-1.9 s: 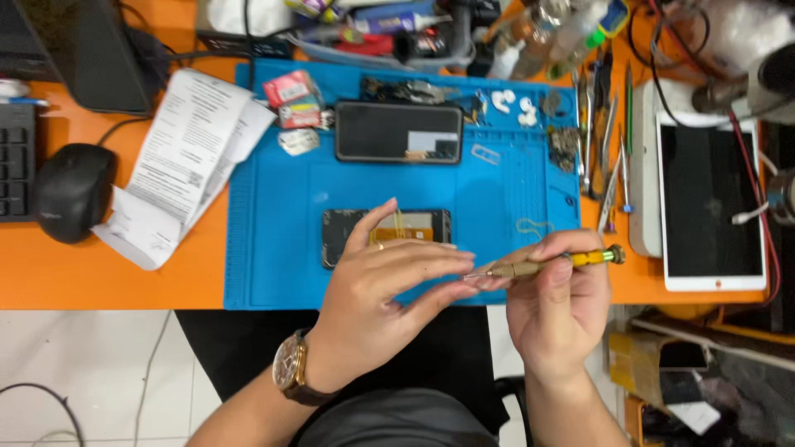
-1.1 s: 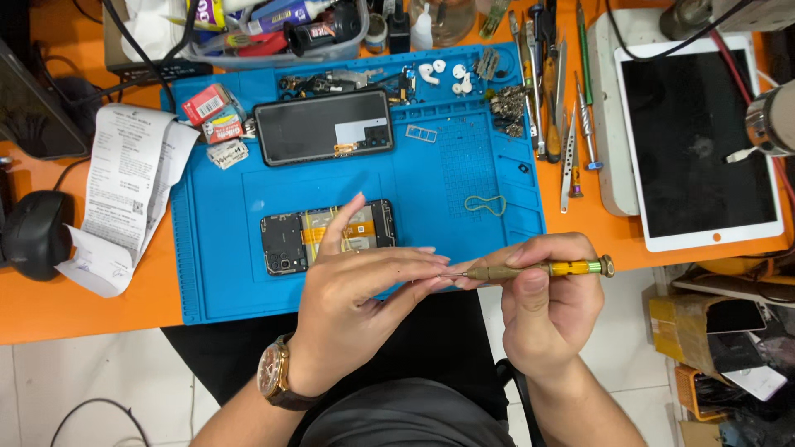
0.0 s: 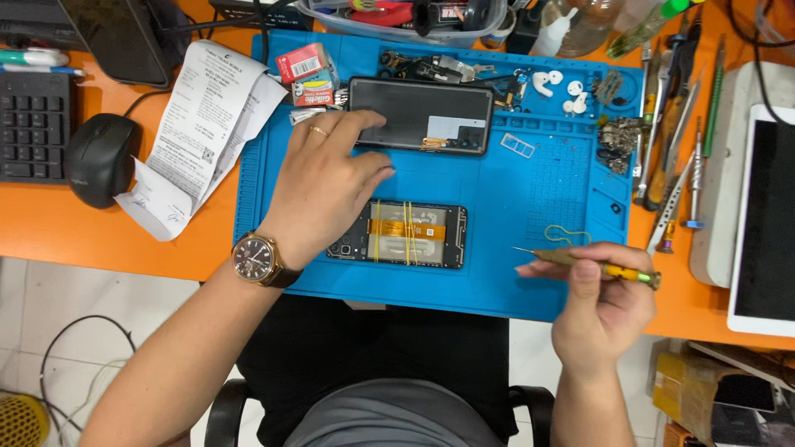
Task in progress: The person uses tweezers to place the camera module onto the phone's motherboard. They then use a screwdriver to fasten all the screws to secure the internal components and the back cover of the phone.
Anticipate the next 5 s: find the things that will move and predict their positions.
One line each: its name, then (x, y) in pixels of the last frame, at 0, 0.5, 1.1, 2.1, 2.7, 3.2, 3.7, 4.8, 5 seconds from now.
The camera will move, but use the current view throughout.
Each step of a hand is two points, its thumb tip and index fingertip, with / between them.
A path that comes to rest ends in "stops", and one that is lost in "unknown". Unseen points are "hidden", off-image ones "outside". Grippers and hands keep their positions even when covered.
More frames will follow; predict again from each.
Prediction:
yellow-handled precision screwdriver: (589, 266) (599, 269) (620, 275) (620, 275) (532, 275) (478, 267) (473, 278) (456, 266) (498, 251)
opened phone with rubber bands: (397, 233) (411, 235) (448, 212) (401, 246) (404, 248) (393, 245) stops
left hand: (390, 177)/(383, 174) (446, 273)/(452, 207) (479, 198)/(469, 182) (358, 249)/(327, 258) (364, 256)/(342, 241) (415, 299)/(402, 252) (413, 299)/(406, 249) (415, 289)/(412, 258) (414, 291)/(410, 260)
right hand: (585, 265)/(580, 259) (597, 270)/(590, 265) (633, 275)/(615, 270) (623, 271)/(618, 271) (518, 273)/(514, 268) (468, 274)/(468, 266) (456, 281)/(459, 269) (436, 279)/(436, 254) (430, 286)/(463, 288)

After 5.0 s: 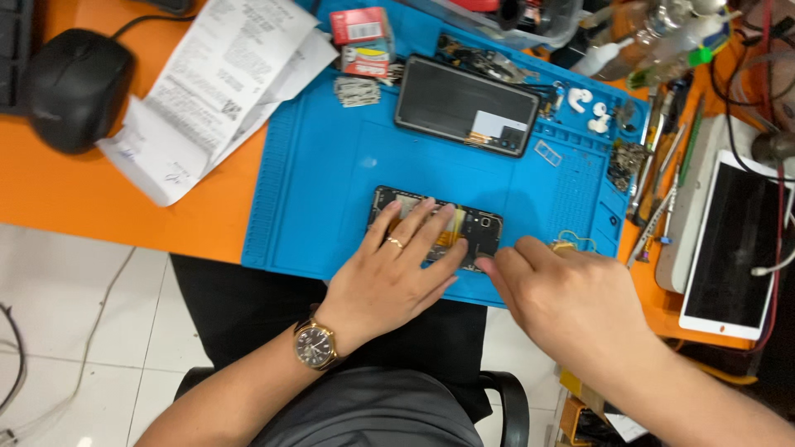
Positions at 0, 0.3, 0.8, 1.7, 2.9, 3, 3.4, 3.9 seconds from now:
yellow-handled precision screwdriver: (556, 248) (560, 239) (561, 250) (597, 265) (598, 246) (603, 246) (601, 247) (569, 241)
left hand: (459, 279)/(462, 249) (456, 281)/(465, 249) (459, 280)/(467, 248) (450, 255)/(457, 253) (444, 254)/(459, 218) (472, 298)/(481, 251) (481, 307)/(486, 259) (479, 306)/(484, 259)
right hand: (481, 276)/(515, 280) (496, 278)/(502, 269) (499, 285)/(486, 264) (523, 282)/(524, 276) (522, 260)/(558, 278) (524, 258)/(558, 274) (513, 260)/(562, 280) (537, 265)/(535, 252)

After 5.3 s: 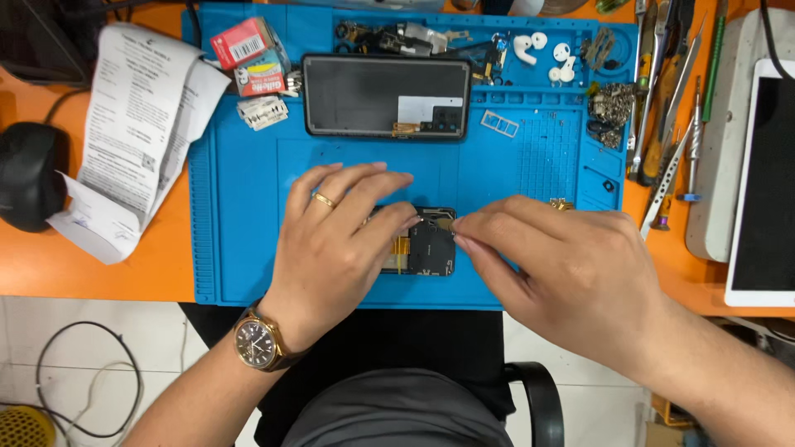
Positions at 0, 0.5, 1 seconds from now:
yellow-handled precision screwdriver: (558, 205) (530, 181) (512, 181)
left hand: (410, 216)/(407, 220) (333, 181)/(327, 181) (296, 158)/(294, 162)
right hand: (460, 245)/(461, 235) (449, 223)/(449, 216) (440, 229)/(443, 220)

